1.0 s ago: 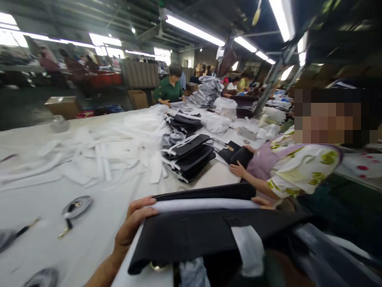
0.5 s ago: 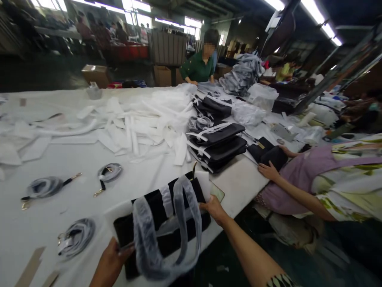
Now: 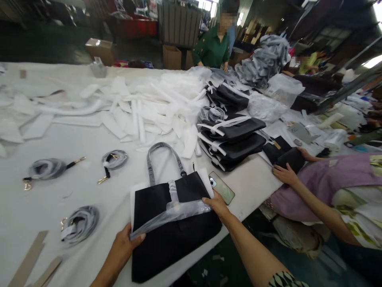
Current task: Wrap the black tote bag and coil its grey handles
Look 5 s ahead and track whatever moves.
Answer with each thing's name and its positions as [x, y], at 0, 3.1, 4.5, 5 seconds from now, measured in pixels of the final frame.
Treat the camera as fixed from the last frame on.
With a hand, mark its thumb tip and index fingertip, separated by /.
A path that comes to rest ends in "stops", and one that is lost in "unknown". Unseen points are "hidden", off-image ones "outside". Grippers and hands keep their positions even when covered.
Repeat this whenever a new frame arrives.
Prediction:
black tote bag with wrapped handles: [174, 225] [169, 213] [155, 221] [155, 203]
left hand: [145, 230]/[142, 221] [145, 243]/[133, 239] unknown

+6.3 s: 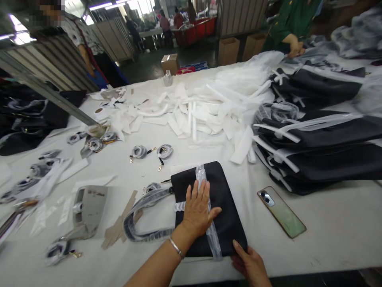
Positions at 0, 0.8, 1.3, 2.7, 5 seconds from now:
black tote bag with wrapped handles: [208, 211] [208, 206] [211, 202] [209, 194] hidden
left hand: [218, 208]/[209, 184] [195, 165]/[189, 156] [183, 169]/[176, 169] [207, 188]/[212, 182] unknown
right hand: [235, 238]/[234, 242] [232, 246]/[229, 246] [244, 221]/[244, 227] [224, 197]/[223, 199] unknown

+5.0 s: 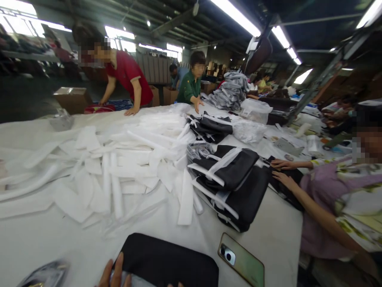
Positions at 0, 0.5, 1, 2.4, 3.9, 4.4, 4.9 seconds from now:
black tote bag with wrapped handles: hidden hidden outside outside outside [125, 263] outside

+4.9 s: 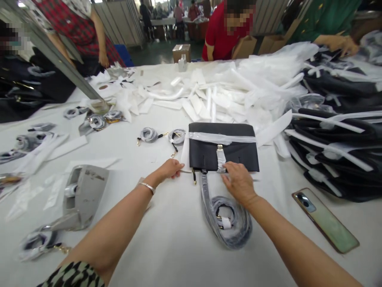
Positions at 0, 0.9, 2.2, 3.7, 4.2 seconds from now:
left hand: [183, 164]/[178, 169] [187, 163]/[187, 167] [220, 240]/[222, 236] [206, 239]/[210, 237] [205, 245]/[204, 247]
right hand: [223, 175]/[221, 166] [199, 165]/[198, 166] [239, 232]/[228, 222] [232, 231]/[224, 222] [229, 230]/[223, 221]

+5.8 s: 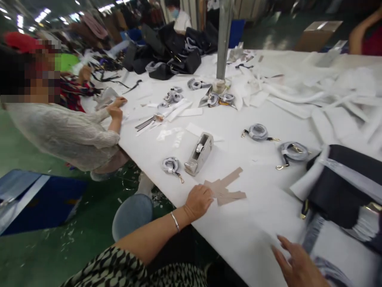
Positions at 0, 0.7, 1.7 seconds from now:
brown cardboard strip: hidden [217, 191] [283, 214]
left hand: [211, 199]/[211, 195] [205, 189]/[206, 184] [272, 225]/[262, 230]
right hand: [274, 248]/[273, 241] [227, 173]/[232, 178] [280, 210]/[283, 216]

